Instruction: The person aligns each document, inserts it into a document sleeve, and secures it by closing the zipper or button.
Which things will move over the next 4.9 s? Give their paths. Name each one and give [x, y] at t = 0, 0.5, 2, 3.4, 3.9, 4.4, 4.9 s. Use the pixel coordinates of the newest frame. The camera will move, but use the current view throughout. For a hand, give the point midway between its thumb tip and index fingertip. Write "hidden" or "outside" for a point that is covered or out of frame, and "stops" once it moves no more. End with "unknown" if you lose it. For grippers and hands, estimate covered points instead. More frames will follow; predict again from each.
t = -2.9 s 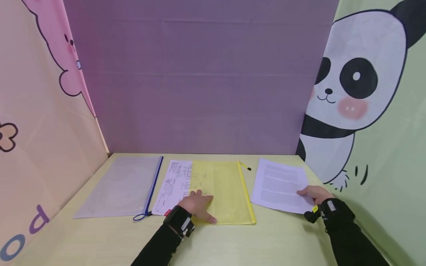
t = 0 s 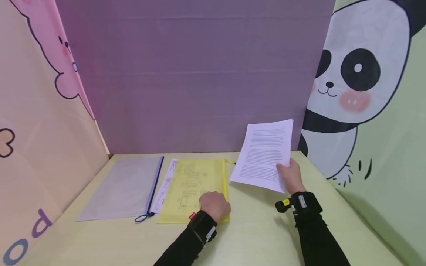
white sheet with printed text: [264, 156] [258, 160] [249, 172] [245, 181] [245, 181] [242, 180] [241, 181]
left hand: [223, 208] [222, 208] [220, 204] [217, 200] [219, 199] stops
right hand: [281, 162] [274, 166] [262, 174] [257, 179] stops

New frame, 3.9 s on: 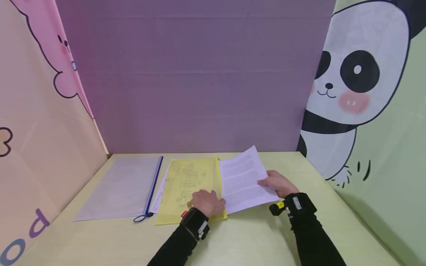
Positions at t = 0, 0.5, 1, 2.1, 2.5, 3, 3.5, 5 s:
white sheet with printed text: [244, 181] [241, 181] [240, 182] [234, 186] [234, 187] [230, 186] [226, 186] [227, 187]
right hand: [257, 181] [254, 180] [254, 181] [256, 188] [258, 189] [254, 189] [249, 190] [253, 191]

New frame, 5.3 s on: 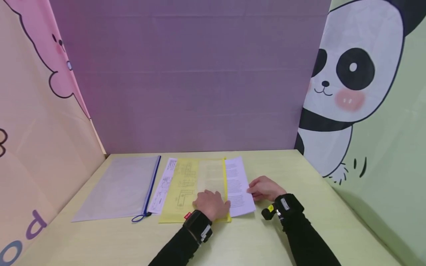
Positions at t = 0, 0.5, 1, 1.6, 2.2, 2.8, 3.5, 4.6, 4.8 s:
white sheet with printed text: [223, 186] [219, 186] [215, 187] [214, 187] [212, 187] [209, 187] [212, 187] [204, 187] [205, 187]
right hand: [248, 190] [244, 191] [239, 192] [240, 194] [239, 194] [236, 194] [239, 195] [231, 196] [232, 197]

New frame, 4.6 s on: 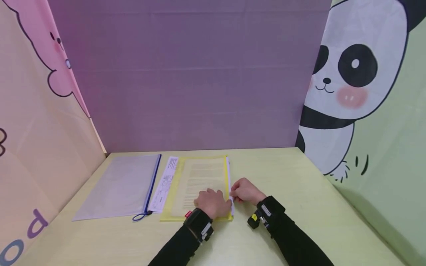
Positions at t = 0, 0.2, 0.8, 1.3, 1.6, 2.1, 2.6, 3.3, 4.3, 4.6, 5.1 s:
yellow translucent zipper sleeve: [200, 187] [200, 187] [202, 187] [201, 187] [201, 187] [202, 187] [202, 187] [214, 185] [219, 183] stops
white sheet with printed text: [205, 185] [205, 185] [205, 186] [202, 185] [201, 185] [201, 186] [202, 186] [214, 185] [219, 182] stops
left hand: [225, 199] [226, 200] [228, 200] [228, 201] [229, 200] [229, 200] [228, 201] [225, 207] [220, 207] [221, 206] [223, 204]
right hand: [232, 194] [233, 195] [233, 196] [229, 196] [230, 196] [230, 196] [231, 195] [263, 179] [267, 176] [269, 181] [270, 185]

